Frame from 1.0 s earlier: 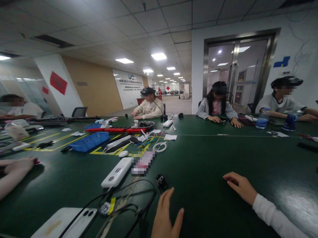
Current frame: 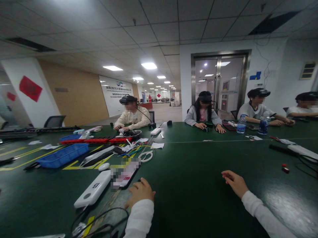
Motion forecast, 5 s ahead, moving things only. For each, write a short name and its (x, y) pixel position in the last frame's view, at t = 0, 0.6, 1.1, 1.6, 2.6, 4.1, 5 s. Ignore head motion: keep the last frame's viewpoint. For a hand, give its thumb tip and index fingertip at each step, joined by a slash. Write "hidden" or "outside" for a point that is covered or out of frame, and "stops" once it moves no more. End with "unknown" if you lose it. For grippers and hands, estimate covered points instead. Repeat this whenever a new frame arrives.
small black device: (140, 185) (140, 185) (144, 177) (141, 178) (145, 177) (148, 177) (162, 176)
left hand: (154, 190)/(144, 176) (146, 182)/(145, 167) (148, 182)/(145, 168) (145, 178)/(145, 174) (145, 176)/(147, 173) (148, 175)/(149, 174) (160, 177)/(162, 174)

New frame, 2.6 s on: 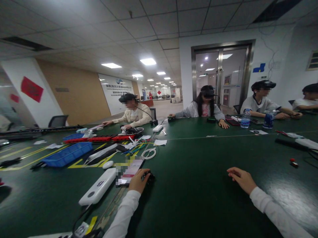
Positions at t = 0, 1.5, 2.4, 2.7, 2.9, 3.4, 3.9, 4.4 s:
small black device: (149, 177) (152, 177) (167, 176) (201, 174) (217, 174) (217, 169) (218, 170) (214, 168)
left hand: (148, 173)/(150, 170) (151, 173)/(152, 171) (164, 174)/(166, 170) (198, 176)/(200, 169) (206, 175)/(208, 167) (203, 173)/(203, 165) (189, 162)/(186, 158) (203, 173)/(205, 166)
right hand: (231, 174)/(228, 172) (230, 174)/(228, 172) (228, 173)/(224, 172) (216, 181)/(213, 170) (210, 186)/(206, 167) (206, 184)/(203, 163) (207, 184)/(203, 163) (210, 171)/(208, 160)

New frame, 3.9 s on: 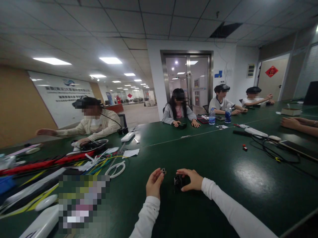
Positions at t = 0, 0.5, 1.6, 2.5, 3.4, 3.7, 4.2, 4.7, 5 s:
small black device: (182, 181) (178, 179) (116, 196) (116, 196) (117, 195) (118, 195) (117, 195) (157, 182) (178, 182)
left hand: (162, 173)/(160, 169) (178, 182)/(179, 173) (111, 192)/(105, 190) (114, 192)/(109, 188) (115, 191)/(111, 188) (116, 192)/(114, 188) (116, 193)/(117, 189) (158, 184)/(158, 175) (178, 183)/(179, 174)
right hand: (183, 193)/(177, 171) (185, 178)/(183, 166) (201, 168)/(199, 164) (201, 169)/(199, 165) (201, 169)/(198, 166) (201, 169)/(198, 166) (200, 169)/(198, 166) (195, 174)/(193, 170) (188, 189)/(184, 173)

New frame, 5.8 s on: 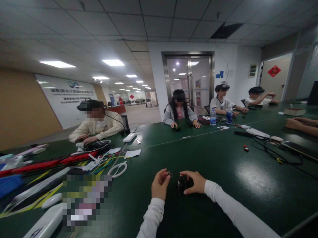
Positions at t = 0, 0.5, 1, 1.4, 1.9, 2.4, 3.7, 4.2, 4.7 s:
small black device: (185, 184) (184, 185) (176, 182) (139, 185) (122, 192) (124, 192) (127, 191) (168, 188) (181, 188)
left hand: (169, 176)/(166, 170) (173, 179)/(170, 170) (175, 184)/(178, 173) (140, 183)/(139, 174) (117, 189)/(113, 182) (122, 189)/(119, 181) (126, 189)/(127, 185) (170, 187)/(173, 180) (177, 190)/(181, 181)
right hand: (186, 195)/(181, 173) (186, 195)/(181, 174) (190, 177)/(188, 166) (200, 168)/(199, 161) (202, 168)/(200, 163) (202, 169)/(200, 164) (201, 170)/(199, 165) (192, 188)/(187, 173) (183, 200)/(178, 178)

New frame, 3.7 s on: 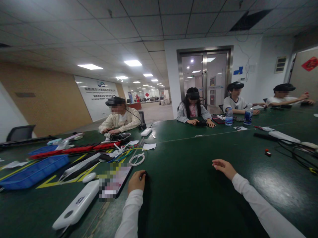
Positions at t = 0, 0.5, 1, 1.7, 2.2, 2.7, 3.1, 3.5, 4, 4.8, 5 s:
small black device: (145, 177) (182, 179) (194, 180) (195, 182) (196, 181) (174, 174) (143, 178) (142, 178) stops
small square metal piece: hidden hidden hidden (172, 166) (193, 177) hidden hidden hidden hidden hidden hidden
left hand: (144, 174)/(145, 171) (184, 178)/(186, 173) (191, 182)/(194, 174) (171, 168)/(168, 163) (192, 180)/(194, 172) (172, 174)/(174, 164) (141, 176)/(142, 167) (136, 175)/(134, 168) (138, 175)/(136, 168) stops
right hand: (215, 167)/(213, 162) (205, 182)/(201, 167) (196, 192)/(192, 171) (197, 193)/(193, 172) (197, 194)/(192, 172) (203, 181)/(200, 163) (207, 175)/(205, 163) (207, 175)/(205, 164) (207, 175)/(204, 165) stops

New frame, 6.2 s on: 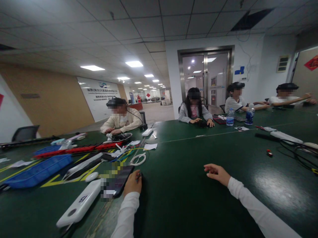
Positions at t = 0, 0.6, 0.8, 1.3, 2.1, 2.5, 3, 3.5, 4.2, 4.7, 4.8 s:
small black device: (142, 178) (164, 175) (183, 175) (196, 173) (196, 175) (197, 173) (161, 172) (150, 172) stops
left hand: (140, 177)/(141, 171) (166, 175)/(166, 168) (184, 176)/(185, 168) (193, 174)/(194, 166) (188, 169)/(184, 163) (192, 176)/(195, 168) (160, 173)/(162, 165) (149, 173)/(148, 166) stops
right hand: (208, 175)/(205, 167) (207, 177)/(203, 168) (202, 183)/(198, 169) (198, 182)/(195, 167) (198, 183)/(194, 167) (200, 176)/(197, 163) (208, 168)/(207, 159) (209, 168)/(207, 160) (209, 169)/(207, 161) stops

